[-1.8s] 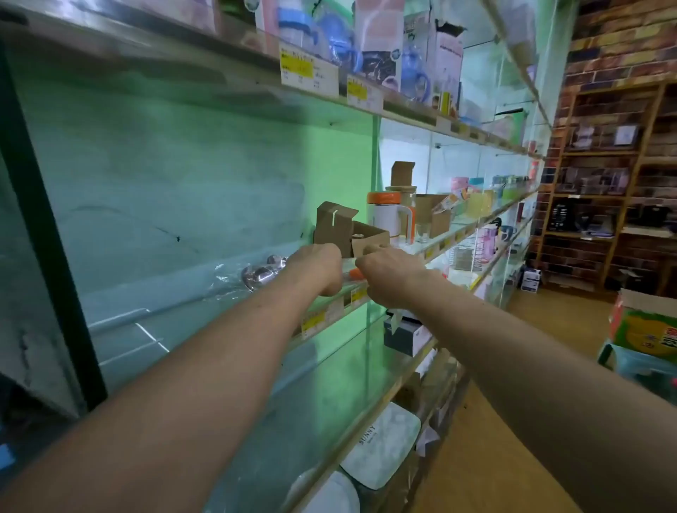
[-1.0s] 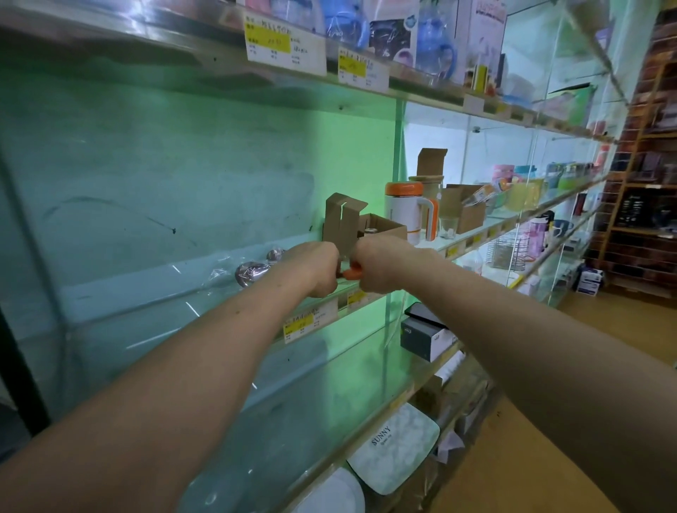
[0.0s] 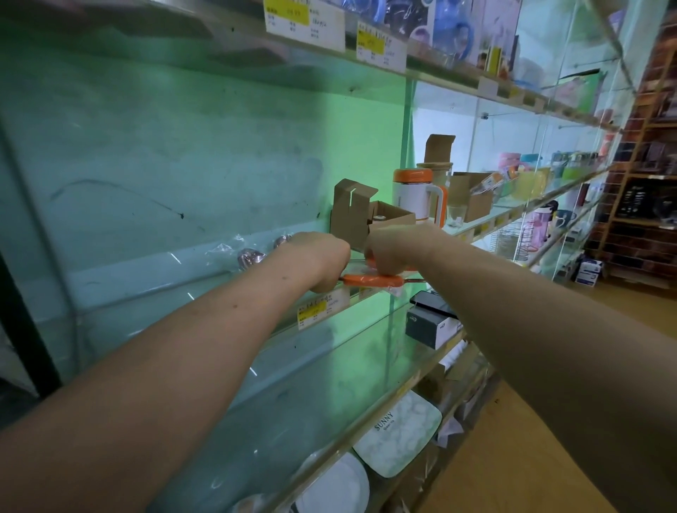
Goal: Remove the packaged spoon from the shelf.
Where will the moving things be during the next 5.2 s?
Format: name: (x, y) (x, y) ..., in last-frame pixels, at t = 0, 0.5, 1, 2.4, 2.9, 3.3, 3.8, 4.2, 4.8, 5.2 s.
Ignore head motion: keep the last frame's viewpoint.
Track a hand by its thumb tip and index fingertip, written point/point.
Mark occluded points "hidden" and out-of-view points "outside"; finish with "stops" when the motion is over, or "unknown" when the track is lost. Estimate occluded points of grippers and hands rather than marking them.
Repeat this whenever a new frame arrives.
wrapped steel ladle with orange handle: (330, 277) (379, 264) (592, 270) outside outside outside outside outside outside outside
wrapped steel ladle with orange handle: (357, 261) (394, 245) hidden outside outside outside outside outside outside outside
left hand: (321, 269)/(327, 277) (359, 247)/(370, 261) (550, 250)/(573, 269) outside outside outside outside outside outside outside
right hand: (382, 262)/(378, 265) (410, 241)/(400, 238) (640, 239)/(601, 234) outside outside outside outside outside outside outside

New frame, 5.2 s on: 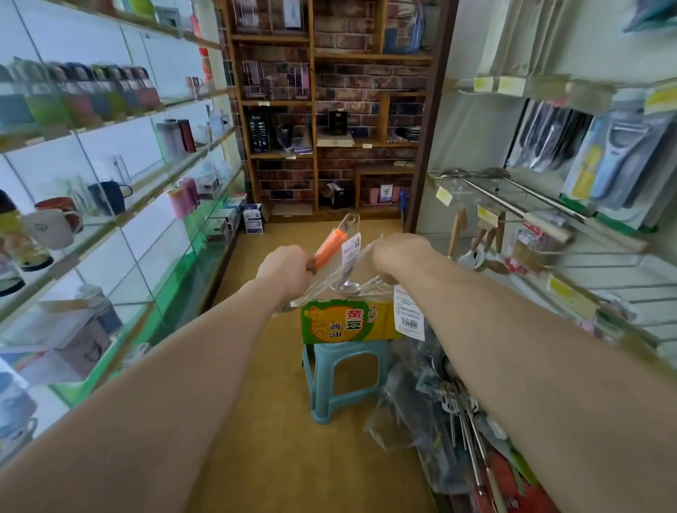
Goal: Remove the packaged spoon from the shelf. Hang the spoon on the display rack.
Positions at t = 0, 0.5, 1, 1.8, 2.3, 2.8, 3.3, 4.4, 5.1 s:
wrapped steel ladle with orange handle: (309, 269) (344, 229) (345, 226) (325, 233) (324, 258) (320, 267) (321, 273) (316, 272) (324, 248)
wrapped steel ladle with orange handle: (370, 278) (392, 230) (384, 223) (349, 219) (348, 245) (340, 264) (339, 269) (338, 270) (343, 261)
left hand: (314, 266)/(313, 269) (345, 231)/(343, 238) (346, 227)/(345, 232) (322, 232)/(328, 237) (312, 270)/(320, 265) (317, 270)/(325, 273) (322, 279)/(333, 276) (317, 277)/(325, 272) (345, 242)/(350, 239)
right hand: (389, 270)/(383, 260) (406, 228)/(400, 223) (396, 221)/(390, 217) (361, 223)/(357, 228) (359, 253)/(357, 253) (347, 277)/(346, 278) (345, 282)/(345, 282) (343, 279)/(341, 281) (376, 238)/(373, 239)

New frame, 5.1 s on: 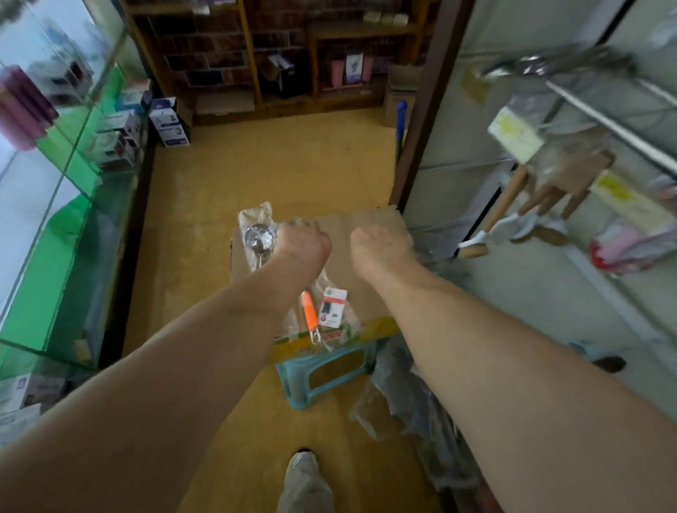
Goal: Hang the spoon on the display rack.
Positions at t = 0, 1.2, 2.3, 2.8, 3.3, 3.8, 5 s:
left hand: (302, 248)/(314, 234) outside unknown

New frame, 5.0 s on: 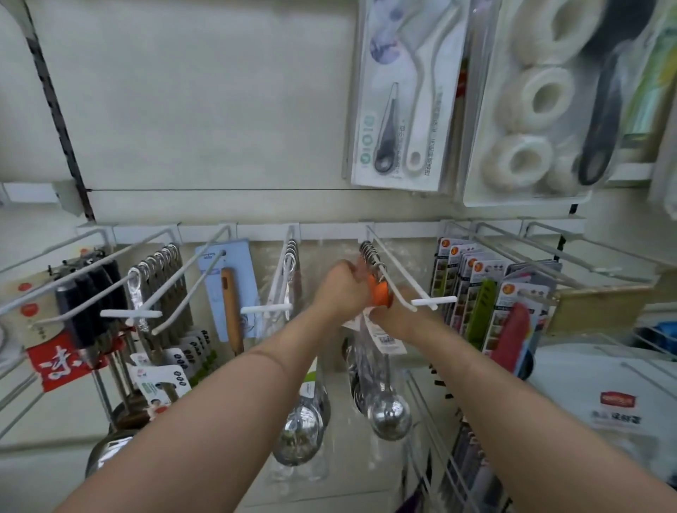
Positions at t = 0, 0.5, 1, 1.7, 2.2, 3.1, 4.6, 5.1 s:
wrapped steel ladle with orange handle and tag: (383, 349) (383, 349) (374, 367) (407, 436) (402, 450) (368, 459) outside outside
bare steel ladle with orange handle: hidden hidden hidden hidden hidden (402, 422) outside outside
left hand: (365, 279)/(355, 269) (357, 279)/(368, 268) (366, 283)/(378, 267) (388, 311)/(360, 282) (414, 317)/(396, 306) (383, 335)/(394, 334) outside outside

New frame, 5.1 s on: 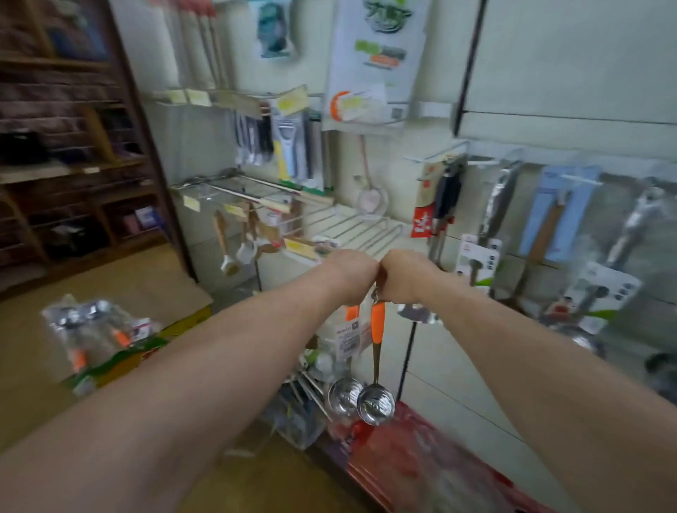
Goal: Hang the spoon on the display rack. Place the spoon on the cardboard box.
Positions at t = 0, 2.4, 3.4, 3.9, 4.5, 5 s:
wrapped steel ladle with orange handle and tag: (348, 344) (123, 277) (139, 297) (134, 288) (129, 300) (122, 285)
bare steel ladle with orange handle: (377, 351) (138, 272) (150, 301) (153, 291) (158, 290) (152, 277)
left hand: (355, 281)/(364, 285) (129, 307)/(134, 304) (142, 326)/(136, 320) (140, 310)/(135, 302) (140, 318)/(137, 317) (131, 295)/(133, 292)
right hand: (373, 294)/(384, 289) (154, 279)/(155, 280) (162, 311)/(163, 317) (162, 302)/(163, 306) (161, 303)/(162, 303) (162, 281)/(158, 284)

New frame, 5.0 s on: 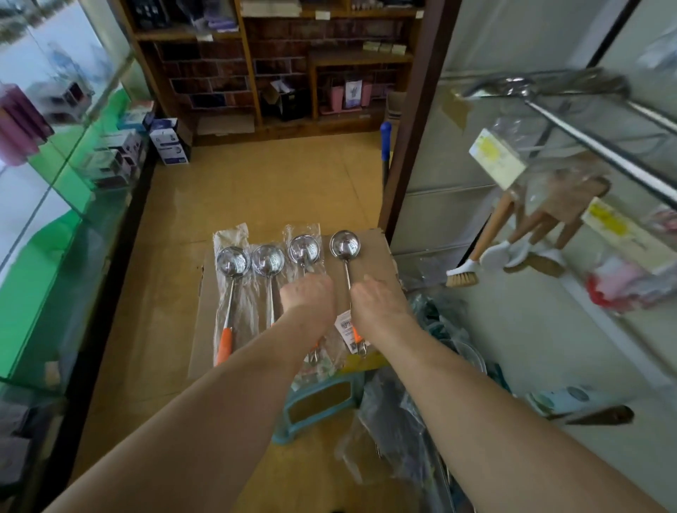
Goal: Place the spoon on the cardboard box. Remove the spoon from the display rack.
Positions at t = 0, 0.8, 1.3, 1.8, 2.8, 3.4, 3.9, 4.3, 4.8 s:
left hand: (311, 300)/(316, 288) (588, 463)/(585, 412) unknown
right hand: (367, 305)/(357, 300) outside unknown

